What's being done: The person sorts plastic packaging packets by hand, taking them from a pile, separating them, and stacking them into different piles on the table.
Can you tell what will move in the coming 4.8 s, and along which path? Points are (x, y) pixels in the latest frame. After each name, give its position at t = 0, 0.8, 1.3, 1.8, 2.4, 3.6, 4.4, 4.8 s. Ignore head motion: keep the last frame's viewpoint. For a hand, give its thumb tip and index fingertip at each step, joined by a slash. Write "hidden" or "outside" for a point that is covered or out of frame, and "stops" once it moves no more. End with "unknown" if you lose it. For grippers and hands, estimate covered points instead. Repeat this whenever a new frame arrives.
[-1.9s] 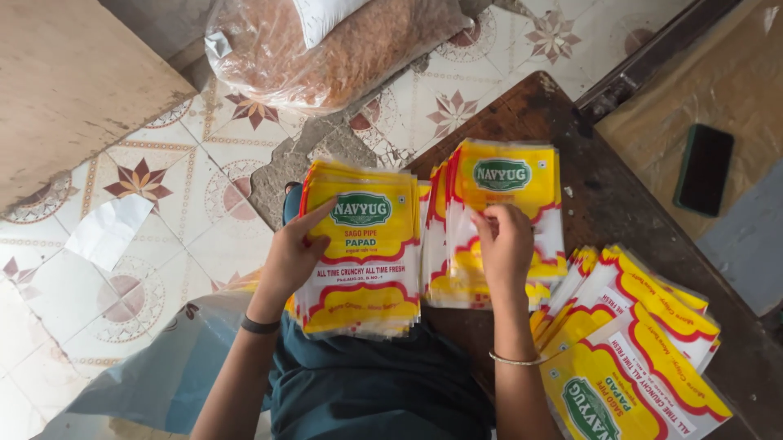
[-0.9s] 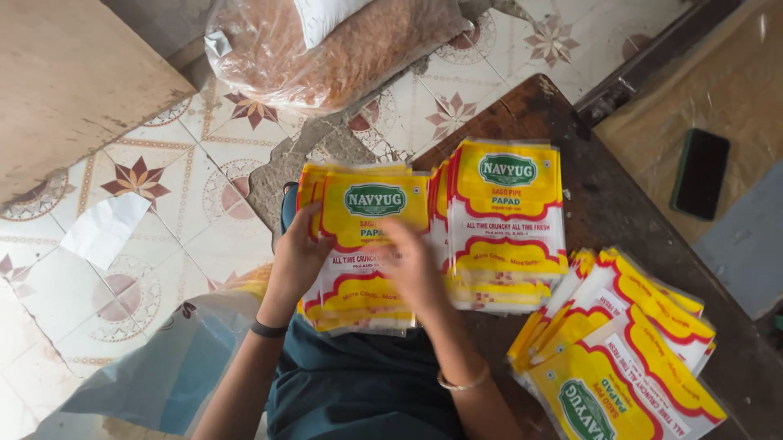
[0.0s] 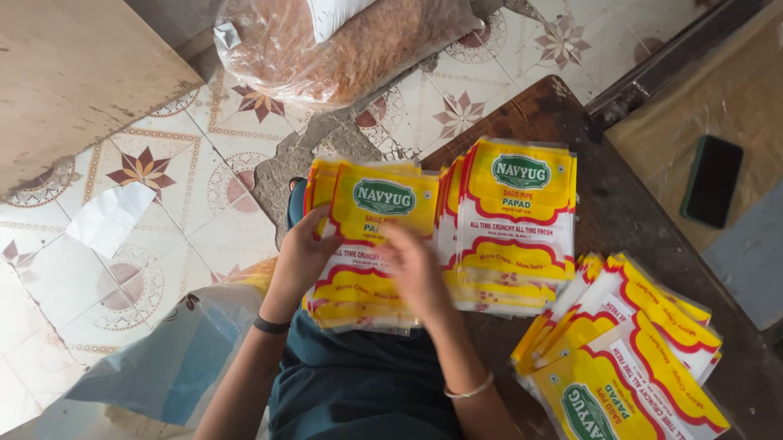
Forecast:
stack of yellow papad packets: (367, 244) (364, 246) (364, 245) (366, 251) (349, 266) stops
yellow papad packet: (517, 210) (473, 226) (430, 205) (416, 202) (400, 213) (374, 201) (365, 174) (382, 198)
yellow papad packet: hidden (535, 213) (535, 213) (535, 218) (346, 271) hidden hidden hidden
yellow papad packet: hidden hidden hidden hidden hidden (531, 209) (416, 233) (346, 266)
yellow papad packet: hidden hidden hidden hidden hidden hidden (533, 212) (515, 222)
left hand: (340, 236)/(331, 203) (340, 236)/(342, 220) (339, 240)/(333, 210) (344, 237)/(329, 201) (324, 259)/(321, 226) (305, 259)/(245, 215) (295, 249)/(304, 236) (302, 257)/(244, 215)
right hand: (387, 249)/(398, 225) (432, 229)/(434, 225) (454, 235)/(485, 205) (473, 225)/(499, 194) (506, 215)/(515, 207) (474, 227)/(514, 206) (418, 259)/(420, 249) (481, 223)/(503, 211)

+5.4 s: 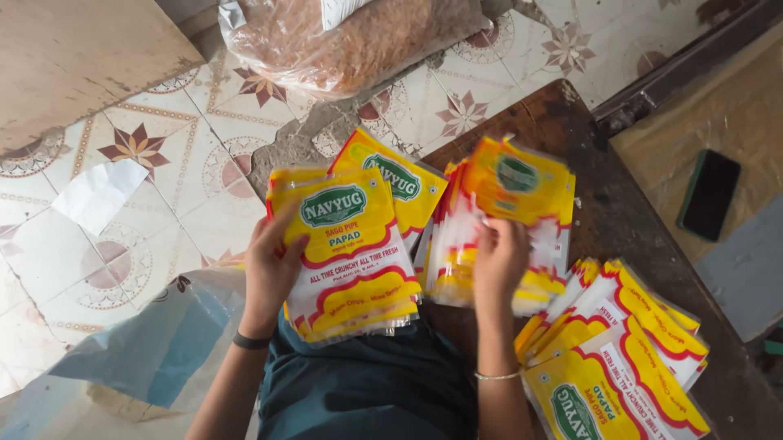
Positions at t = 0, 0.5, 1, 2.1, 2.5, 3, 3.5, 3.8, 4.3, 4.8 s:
yellow papad packet: (508, 210) (364, 166) (369, 158) hidden hidden hidden hidden hidden hidden hidden
yellow papad packet: hidden (510, 217) (360, 240) hidden hidden hidden hidden hidden hidden hidden
yellow papad packet: hidden hidden hidden (494, 219) (347, 249) hidden hidden hidden hidden hidden
yellow papad packet: hidden hidden hidden hidden (499, 240) (340, 249) hidden hidden hidden hidden
yellow papad packet: hidden hidden hidden hidden hidden (504, 223) (344, 236) hidden hidden hidden
yellow papad packet: hidden hidden hidden hidden hidden hidden (516, 224) (515, 229) (336, 253) hidden
yellow papad packet: hidden hidden hidden hidden hidden hidden hidden hidden (507, 222) (348, 249)
left hand: (302, 240)/(293, 212) (306, 237)/(299, 233) (291, 236)/(294, 221) (297, 250)/(294, 219) (297, 253)/(278, 218) (293, 251)/(278, 228) (297, 248)/(296, 241) (298, 255)/(251, 212) (298, 251)/(245, 216) (291, 250)/(295, 245)
right hand: (468, 227)/(477, 227) (467, 219)/(501, 199) (392, 239)/(392, 230) (467, 228)/(475, 227) (456, 233)/(486, 211) (398, 241)/(414, 213) (355, 278)/(356, 245) (476, 232)/(506, 217) (460, 232)/(483, 208) (348, 273)/(360, 234)

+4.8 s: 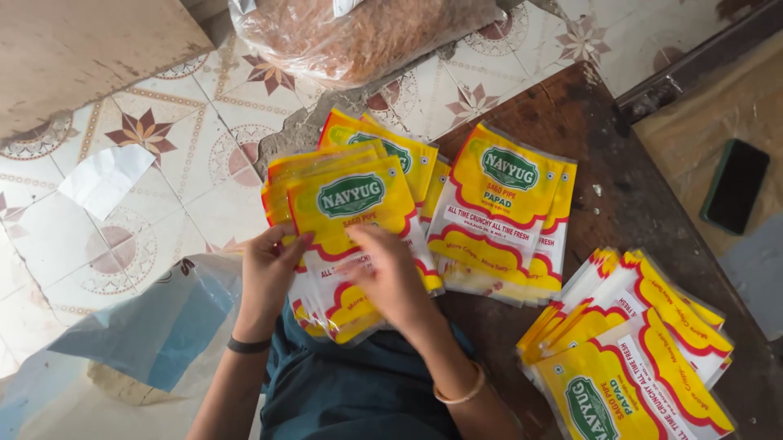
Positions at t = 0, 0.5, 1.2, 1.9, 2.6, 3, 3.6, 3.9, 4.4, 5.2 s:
yellow papad packet: (495, 205) (372, 233) hidden hidden hidden hidden hidden hidden hidden hidden
yellow papad packet: hidden (527, 212) (357, 235) hidden hidden hidden hidden hidden hidden hidden
yellow papad packet: hidden hidden (536, 214) (348, 223) hidden hidden hidden hidden hidden hidden
yellow papad packet: hidden hidden hidden (529, 211) (536, 218) (440, 207) hidden hidden hidden hidden
left hand: (304, 235)/(308, 231) (307, 234)/(286, 198) (305, 234)/(304, 226) (309, 236)/(296, 219) (306, 238)/(284, 207) (309, 229)/(315, 228) (306, 232)/(247, 186) (309, 235)/(249, 179) (288, 225)/(268, 182) (318, 241)/(287, 182)
right hand: (361, 259)/(375, 221) (377, 266)/(389, 232) (351, 276)/(367, 238) (423, 227)/(448, 203) (479, 219)/(509, 205) (350, 244)/(358, 234) (400, 236)/(412, 201) (332, 275)/(339, 228) (465, 218)/(490, 198) (501, 217)/(534, 195)

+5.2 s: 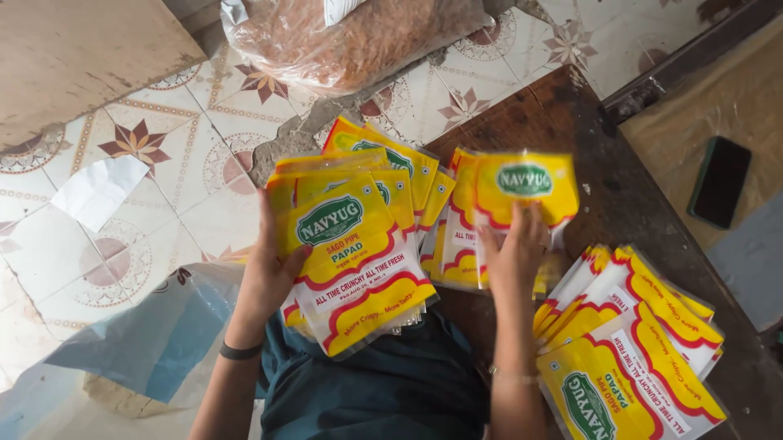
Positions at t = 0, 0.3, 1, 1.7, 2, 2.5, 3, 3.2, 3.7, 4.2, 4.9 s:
stack of yellow papad packets: (346, 248) (346, 243) (345, 245) (342, 245) (350, 248) (359, 247) (576, 209) (541, 203) (573, 216) (591, 199) (600, 211)
yellow papad packet: (524, 214) (411, 219) hidden hidden hidden hidden hidden hidden hidden hidden hidden
yellow papad packet: hidden (507, 218) (360, 235) hidden hidden hidden hidden hidden hidden hidden hidden
yellow papad packet: hidden hidden (490, 224) (347, 257) (353, 255) hidden hidden hidden hidden hidden hidden
yellow papad packet: hidden hidden hidden (483, 225) (527, 220) (373, 251) hidden hidden hidden hidden hidden
left hand: (305, 250)/(271, 193) (301, 241)/(309, 223) (291, 240)/(298, 221) (307, 243)/(289, 216) (309, 249)/(288, 201) (317, 248)/(290, 216) (459, 210)/(477, 169) (469, 204)/(481, 147) (470, 206)/(462, 150) (513, 184)/(524, 133) (526, 206)/(548, 174)
right hand: (484, 218)/(514, 195) (412, 237)/(418, 222) (348, 261)/(364, 219) (363, 262)/(381, 239) (514, 229)/(526, 225) (415, 229)/(440, 205) (599, 264)/(632, 206) (563, 252)/(630, 215) (583, 249)/(665, 242) (622, 227)/(691, 212) (699, 220)/(720, 205)

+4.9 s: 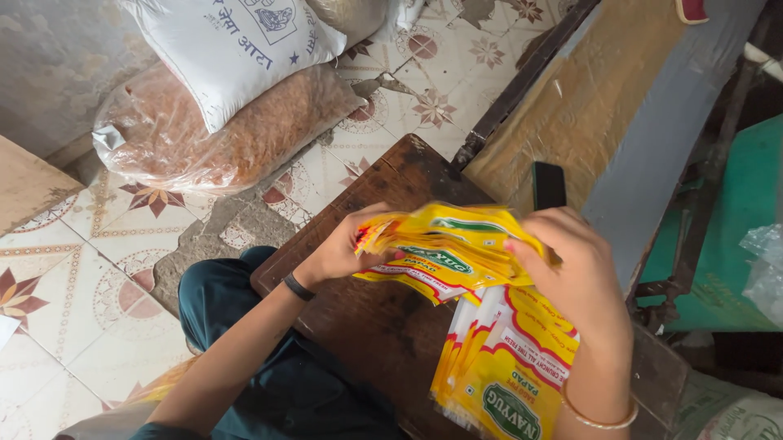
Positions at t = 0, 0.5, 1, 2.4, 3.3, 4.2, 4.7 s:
stack of yellow papad packets: (453, 248) (422, 249) (389, 265) (415, 263) (401, 248) stops
fanned pile of yellow papad packets: (508, 361) (508, 361) (508, 361) (508, 361) (508, 361) (538, 340) (594, 415)
left hand: (399, 255)/(410, 225) (388, 225)/(394, 213) (350, 204)/(364, 211) (378, 257)/(383, 230) (367, 246)/(349, 206) (509, 360)/(475, 294) (505, 360)/(530, 296)
right hand: (518, 241)/(528, 227) (741, 200)/(762, 179) (429, 224)/(428, 210) (457, 276)/(481, 242) (450, 275)/(462, 255) (553, 358)/(556, 336) (560, 373)/(593, 334)

